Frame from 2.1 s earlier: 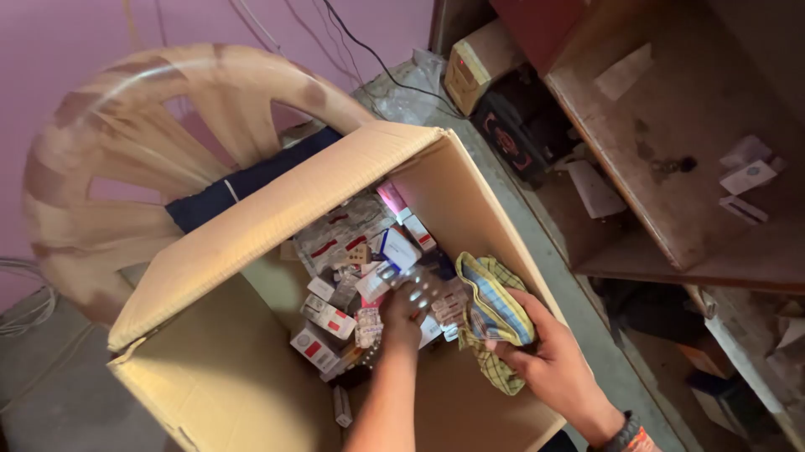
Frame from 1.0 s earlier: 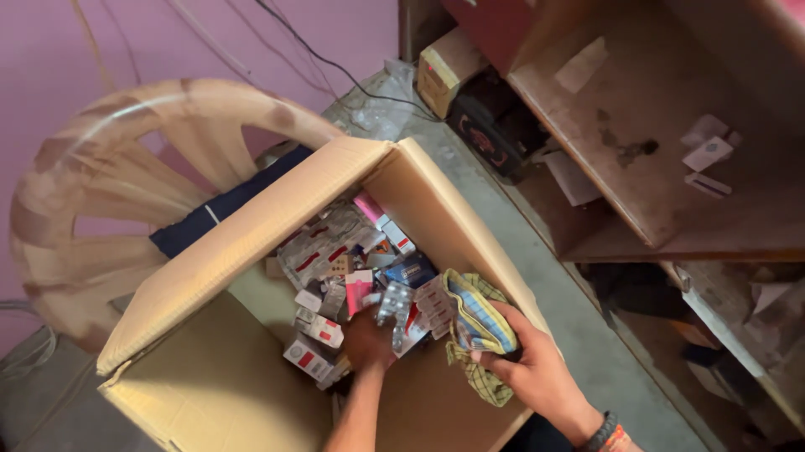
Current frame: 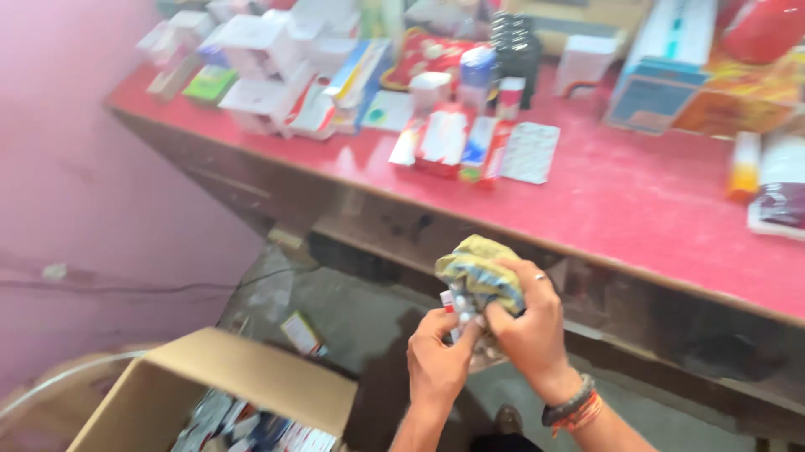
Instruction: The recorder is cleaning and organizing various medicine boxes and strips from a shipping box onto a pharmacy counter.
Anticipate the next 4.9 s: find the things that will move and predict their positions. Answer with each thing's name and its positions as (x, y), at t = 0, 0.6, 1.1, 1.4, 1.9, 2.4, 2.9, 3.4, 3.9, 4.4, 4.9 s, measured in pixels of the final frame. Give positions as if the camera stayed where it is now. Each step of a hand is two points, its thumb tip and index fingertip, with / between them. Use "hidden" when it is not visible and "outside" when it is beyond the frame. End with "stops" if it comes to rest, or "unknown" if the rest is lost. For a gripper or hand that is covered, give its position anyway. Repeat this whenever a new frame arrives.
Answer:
yellow and blue checked cloth: (482, 276) (603, 216) (581, 159) (552, 147) (605, 133) (656, 139) (666, 146) (670, 148) (666, 142) (485, 203) (308, 437)
silver blister strip of tablets: (465, 316) (558, 217) (544, 162) (520, 148) (535, 142) stops
small white box with blue flower logo: (449, 304) (545, 222) (521, 187) (504, 210) (515, 177) (621, 124) (571, 95) (573, 92) (576, 83) stops
left hand: (471, 320)/(461, 314) (568, 226)/(553, 228) (539, 180)/(524, 187) (508, 216)/(506, 214) (519, 185)/(482, 155) (614, 136)/(608, 118) (560, 104)/(564, 82) (560, 98)/(554, 80) (594, 159)/(585, 147) (470, 217)/(469, 203) (296, 449)/(311, 421)
right hand: (497, 299)/(500, 260) (594, 230)/(622, 192) (577, 152)/(591, 140) (545, 136)/(559, 131) (624, 107)/(618, 113) (647, 142)/(669, 128) (662, 136)/(684, 130) (665, 136)/(688, 130) (661, 146)/(677, 134) (487, 253)/(487, 201) outside/(289, 422)

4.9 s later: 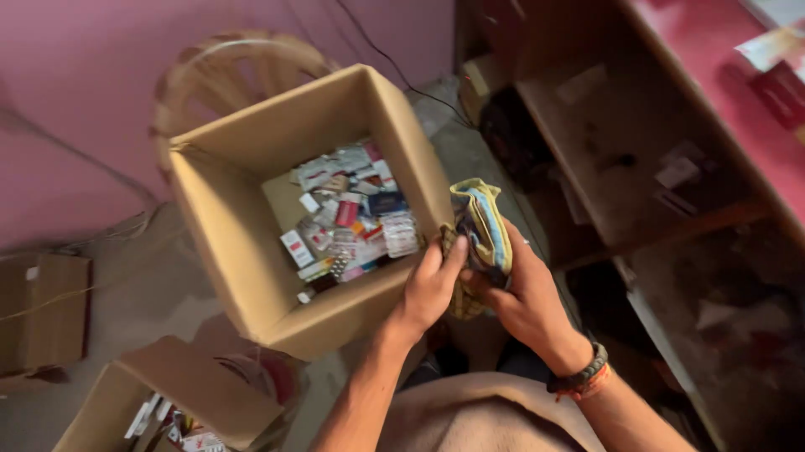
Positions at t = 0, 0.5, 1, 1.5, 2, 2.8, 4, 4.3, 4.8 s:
yellow and blue checked cloth: (478, 239) (385, 240) (343, 221) (362, 216) (363, 232) (614, 258) outside outside outside
long light blue medicine box: hidden hidden hidden (355, 240) (355, 259) (674, 245) outside outside outside
left hand: (457, 240)/(470, 233) (294, 286)/(306, 282) (330, 271)/(336, 269) (354, 255)/(334, 237) (354, 278)/(333, 264) (574, 277)/(581, 212) outside outside outside
right hand: (461, 277)/(483, 212) (375, 254)/(388, 214) (340, 236)/(348, 199) (358, 222)/(365, 205) (359, 239)/(369, 218) (583, 270)/(639, 239) outside outside outside

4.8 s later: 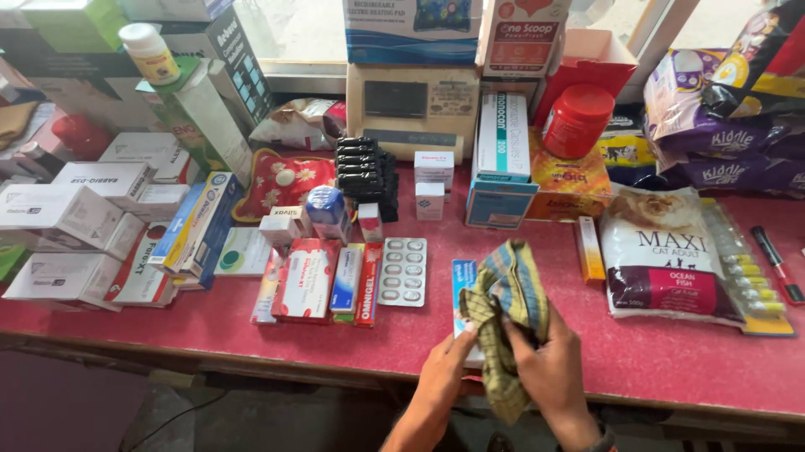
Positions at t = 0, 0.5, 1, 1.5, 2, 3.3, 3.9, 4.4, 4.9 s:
yellow and blue checked cloth: (506, 320) (564, 301) (539, 307) (554, 307) (559, 302) (556, 306) (558, 305) (559, 302) (560, 308)
long light blue medicine box: (467, 308) (506, 303) (500, 289) (504, 305) (478, 284) (459, 260) (459, 259) (465, 255) (470, 253)
left hand: (469, 333)/(488, 339) (504, 315)/(502, 304) (531, 330)/(517, 302) (497, 321)/(467, 304) (488, 310)/(455, 280) (448, 283)/(440, 264) (451, 303)/(439, 269) (470, 304)/(445, 273) (475, 305)/(459, 274)
right hand: (507, 318)/(511, 294) (572, 280)/(569, 265) (546, 314)/(543, 284) (556, 292)/(565, 280) (565, 291)/(578, 279) stops

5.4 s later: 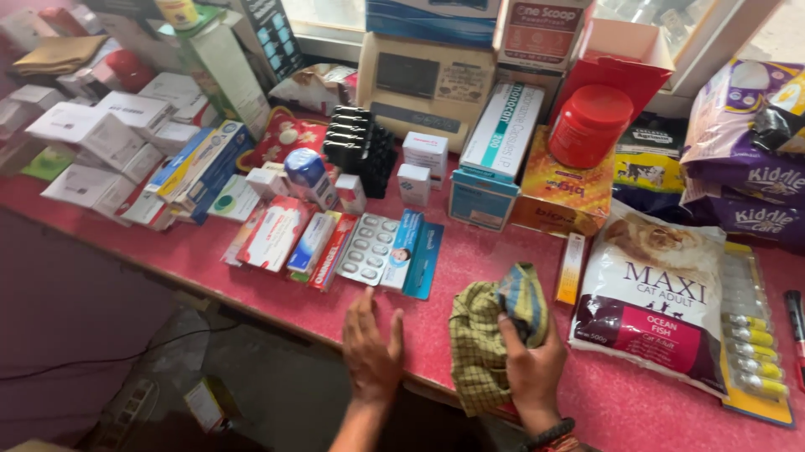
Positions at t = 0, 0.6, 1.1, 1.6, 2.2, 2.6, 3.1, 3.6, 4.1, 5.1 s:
yellow and blue checked cloth: (496, 334) outside outside outside outside outside outside outside outside (501, 423)
maroon and white medicine box: hidden outside outside outside outside outside outside outside outside (460, 355)
left hand: (399, 314)/(367, 290) outside outside outside outside outside outside outside outside (475, 376)/(458, 347)
right hand: (506, 317)/(519, 299) outside outside outside outside outside outside outside outside (493, 418)/(523, 400)

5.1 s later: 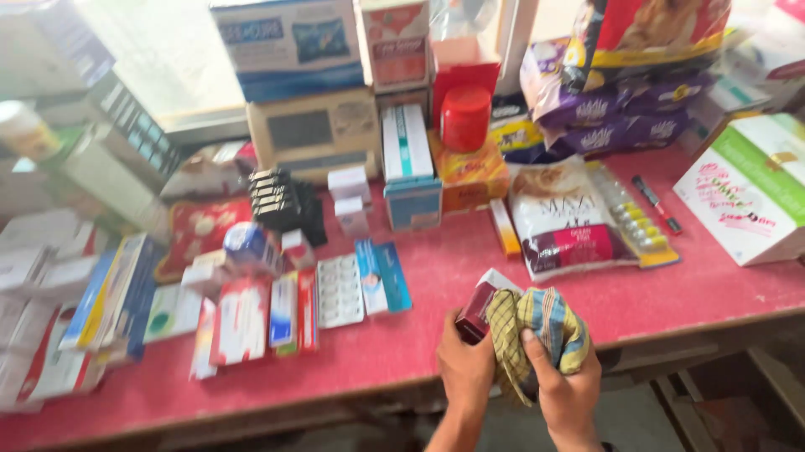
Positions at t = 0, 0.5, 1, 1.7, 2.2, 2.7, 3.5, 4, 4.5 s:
yellow and blue checked cloth: (537, 334) (458, 245) (491, 229) (467, 223) (489, 209) (473, 224) (490, 220) (482, 234) (478, 243)
maroon and white medicine box: (484, 305) (463, 263) (446, 228) (428, 217) (439, 222) stops
dark blue medicine box: hidden hidden (488, 294) (488, 294) (499, 286) (472, 252) (433, 202) (435, 207) (439, 206)
left hand: (497, 320)/(470, 311) (457, 273)/(446, 258) (444, 232)/(415, 220) (436, 234)/(407, 212) (490, 265)/(460, 236) (472, 247)/(426, 206) (426, 224)/(421, 188) (416, 228)/(422, 195) (428, 239)/(405, 204)
right hand: (530, 333)/(543, 310) (454, 254)/(463, 227) (488, 217)/(498, 205) (460, 215)/(474, 201) (487, 200)/(492, 191) (476, 241)/(485, 211) (490, 218)/(502, 200) (484, 237)/(490, 221) (479, 241)/(488, 227)

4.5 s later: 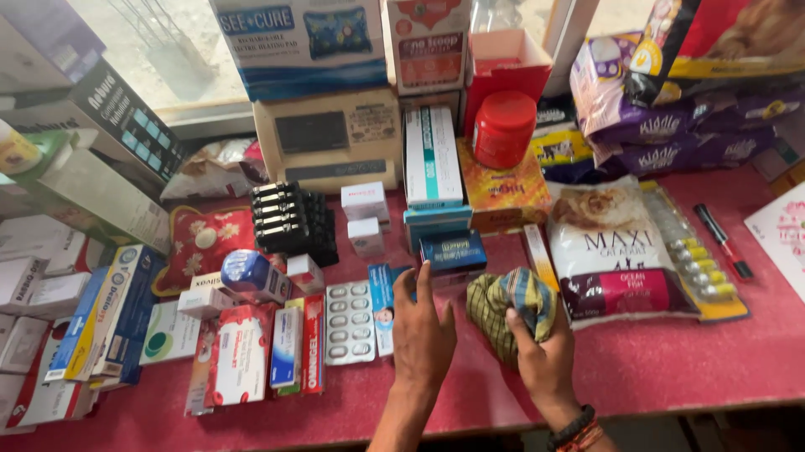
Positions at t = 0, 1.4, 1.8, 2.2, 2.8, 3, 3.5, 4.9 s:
yellow and blue checked cloth: (511, 311) outside outside outside outside outside outside outside
left hand: (449, 304)/(422, 262) outside outside outside outside outside outside outside
right hand: (513, 309)/(524, 290) outside outside outside outside outside outside outside

